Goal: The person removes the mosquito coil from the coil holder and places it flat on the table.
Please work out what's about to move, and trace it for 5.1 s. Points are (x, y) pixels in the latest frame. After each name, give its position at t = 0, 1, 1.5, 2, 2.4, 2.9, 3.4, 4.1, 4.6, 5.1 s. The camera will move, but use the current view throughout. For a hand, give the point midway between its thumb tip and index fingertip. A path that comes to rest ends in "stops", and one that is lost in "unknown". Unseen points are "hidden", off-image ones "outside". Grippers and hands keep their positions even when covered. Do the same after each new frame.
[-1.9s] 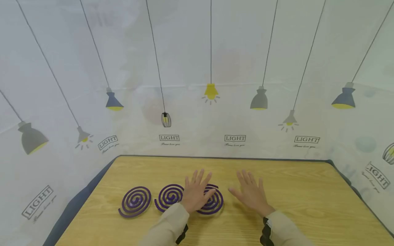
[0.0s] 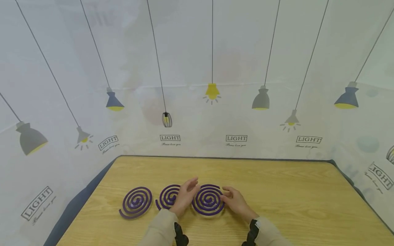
purple spiral mosquito coil: (209, 200) (210, 200) (215, 202) (218, 201) (223, 200) (227, 198) (227, 197) (227, 197) (227, 196) (227, 192)
left hand: (198, 179) (202, 184) (205, 190) (208, 190) (212, 189) (215, 188) (215, 187) (214, 187) (215, 186) (214, 181)
right hand: (221, 189) (220, 190) (225, 192) (228, 191) (232, 189) (237, 188) (235, 187) (235, 188) (236, 186) (238, 183)

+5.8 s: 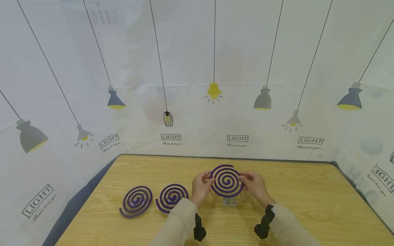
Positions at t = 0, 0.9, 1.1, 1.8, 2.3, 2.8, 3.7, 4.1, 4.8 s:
left hand: (213, 172) (211, 172) (210, 173) (210, 176) (213, 179) (214, 181) stops

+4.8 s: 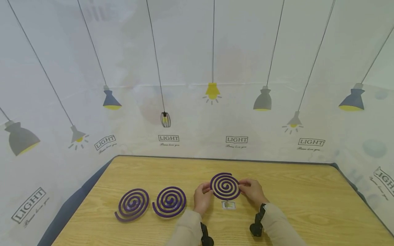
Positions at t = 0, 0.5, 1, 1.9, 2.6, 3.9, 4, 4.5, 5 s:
left hand: (212, 184) (212, 183) (213, 181) (201, 177) (179, 173) (166, 185) stops
right hand: (238, 182) (239, 182) (239, 178) (223, 175) (197, 182) (187, 191) stops

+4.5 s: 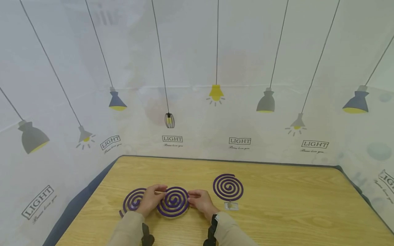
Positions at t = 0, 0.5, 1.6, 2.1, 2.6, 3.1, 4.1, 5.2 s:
purple spiral mosquito coil: (174, 202) (176, 202) (194, 201) (197, 203) (199, 203) (199, 203) (199, 202) (199, 199)
left hand: (169, 187) (170, 188) (187, 188) (191, 189) (192, 189) (192, 189) (193, 188) (193, 184)
right hand: (189, 193) (190, 192) (207, 191) (210, 194) (212, 194) (210, 194) (211, 194) (212, 190)

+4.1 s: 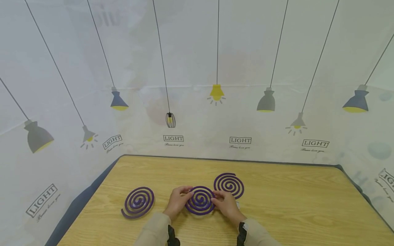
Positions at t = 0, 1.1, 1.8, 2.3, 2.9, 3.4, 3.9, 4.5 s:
purple spiral mosquito coil: (200, 200) (200, 198) (200, 193) (200, 188) (200, 183) (199, 179) (198, 181) (198, 183)
left hand: (194, 187) (194, 183) (192, 182) (190, 180) (189, 176) (189, 174) (186, 176) (186, 179)
right hand: (211, 193) (213, 189) (214, 184) (212, 180) (213, 176) (212, 173) (210, 176) (210, 179)

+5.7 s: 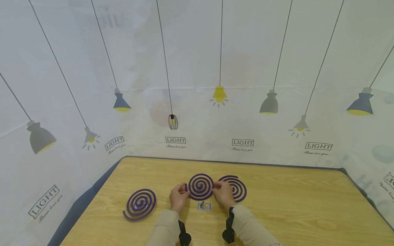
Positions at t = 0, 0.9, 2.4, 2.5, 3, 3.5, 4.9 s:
left hand: (188, 185) (189, 185) (187, 184) (188, 183) (184, 178) (182, 177) (142, 177)
right hand: (212, 184) (213, 183) (213, 182) (213, 182) (213, 180) (213, 179) (179, 186)

